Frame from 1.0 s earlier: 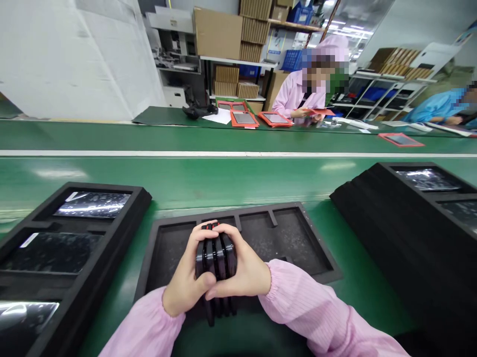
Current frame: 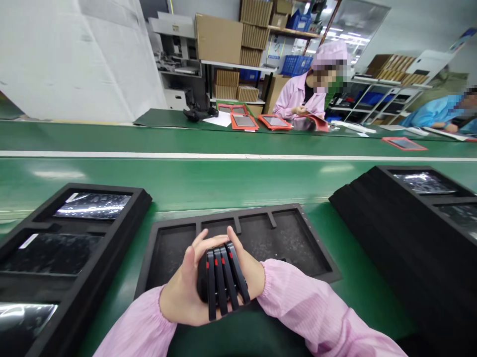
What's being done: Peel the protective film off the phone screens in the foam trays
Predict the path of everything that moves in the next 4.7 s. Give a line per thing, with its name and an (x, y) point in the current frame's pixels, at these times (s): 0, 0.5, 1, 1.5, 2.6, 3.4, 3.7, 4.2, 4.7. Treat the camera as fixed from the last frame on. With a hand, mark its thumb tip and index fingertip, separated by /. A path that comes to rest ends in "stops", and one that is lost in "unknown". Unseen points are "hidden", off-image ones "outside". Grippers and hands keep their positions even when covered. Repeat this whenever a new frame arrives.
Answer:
stack of black smartphones: (223, 279) (223, 288) (221, 287) (225, 295) (228, 272) (228, 270) (228, 269) (227, 270) (223, 293)
left hand: (232, 306)/(197, 240) (241, 323)/(220, 251) (237, 310)/(219, 255) (225, 313)/(230, 308) (225, 250)/(208, 231) (220, 248)/(212, 229) (220, 248)/(212, 229) (227, 255)/(209, 226) (222, 295)/(218, 244)
right hand: (219, 329)/(229, 230) (218, 327)/(222, 242) (214, 310)/(218, 245) (223, 320)/(221, 271) (227, 245)/(225, 228) unknown

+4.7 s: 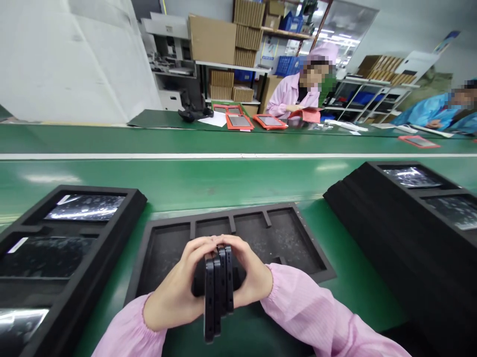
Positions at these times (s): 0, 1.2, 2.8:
stack of black smartphones: (218, 288) (222, 308) hidden
left hand: (219, 290)/(213, 240) (231, 336)/(228, 266) (141, 288)/(186, 268)
right hand: (218, 316)/(222, 238) (210, 353)/(199, 321) unknown

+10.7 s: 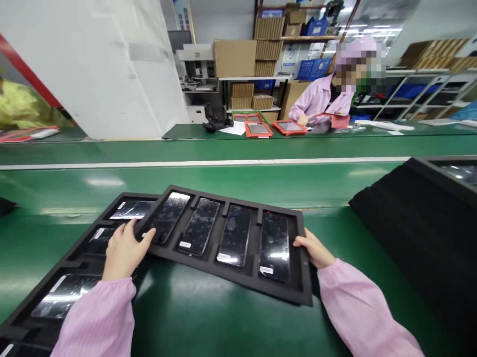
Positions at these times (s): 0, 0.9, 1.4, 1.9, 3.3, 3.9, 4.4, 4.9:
black foam tray with four phones: (222, 238) (252, 262) (252, 273) stops
clear protective film with label: (167, 217) (167, 217) (192, 278) (181, 265) (196, 268) (185, 271) (184, 282) (190, 276)
left hand: (154, 225)/(135, 217) (185, 211)/(189, 209) (187, 214)/(194, 217) (187, 214)/(195, 216) (187, 214)/(194, 218) (183, 230)/(192, 224) (177, 262)/(193, 230) (190, 247)/(195, 234)
right hand: (295, 241)/(291, 230) (299, 220)/(305, 207) (188, 248)/(192, 244) (198, 245)/(198, 253) (218, 245)/(216, 246) (202, 256)/(192, 261) (192, 279)/(178, 283) (198, 250)/(187, 241)

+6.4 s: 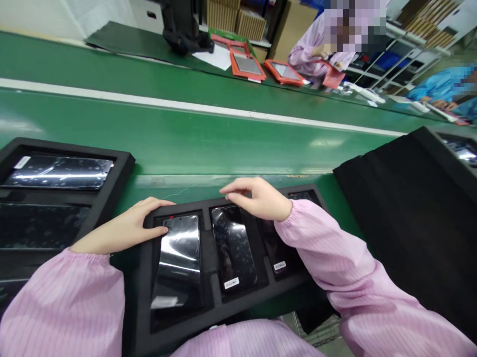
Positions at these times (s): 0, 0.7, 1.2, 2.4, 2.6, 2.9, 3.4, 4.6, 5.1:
clear protective film with label: (177, 263) (182, 271) stops
clear protective film with label: (234, 248) (236, 252) (236, 248) (239, 252) (233, 255) (238, 239) (233, 253) (207, 244) (207, 244)
clear protective film with label: (279, 248) (279, 248) (279, 248) (279, 248) (279, 248) (279, 248) (279, 248) (279, 248) (263, 240)
left hand: (171, 225)/(175, 206) (171, 226)/(175, 206) (173, 217)/(174, 201) (196, 240)/(217, 229) (201, 238)/(214, 215) (204, 232)/(209, 203) (206, 248)/(217, 245) (193, 227)/(204, 212) (167, 202)/(174, 191)
right hand: (228, 196)/(218, 196) (224, 218)/(224, 211) (229, 217)/(227, 213) (252, 248)/(251, 250) (243, 255)/(246, 259) (234, 230)/(213, 218) (227, 235)/(214, 236) (264, 184)/(264, 182) (246, 207)/(244, 205)

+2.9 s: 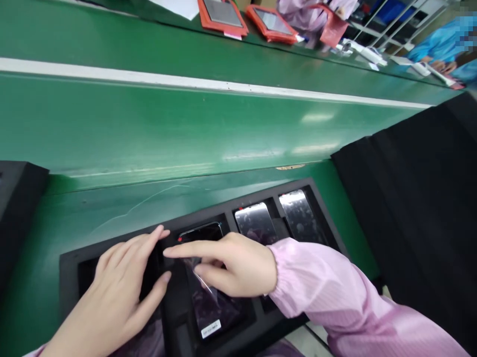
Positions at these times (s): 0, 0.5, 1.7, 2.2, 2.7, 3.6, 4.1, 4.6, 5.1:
clear protective film with label: (207, 286) (203, 300) (161, 300) stops
clear protective film with label: (257, 230) (257, 230) (257, 230) (226, 251) (231, 259) (241, 261) (243, 259) (242, 257) (238, 260)
left hand: (163, 271)/(165, 230) (167, 292)/(185, 280) (150, 262)/(167, 235) (103, 232)/(120, 211) (187, 214)/(189, 200) (185, 215)/(185, 202) (207, 259)/(215, 207) (206, 251)/(215, 207) (208, 264)/(214, 253)
right hand: (201, 270)/(167, 258) (196, 271)/(174, 278) (248, 184)/(249, 180) (224, 222)/(222, 217) (216, 223)/(215, 215) (259, 216)/(253, 225) (256, 215)/(252, 224) (254, 215)/(250, 224) (251, 219)/(247, 226)

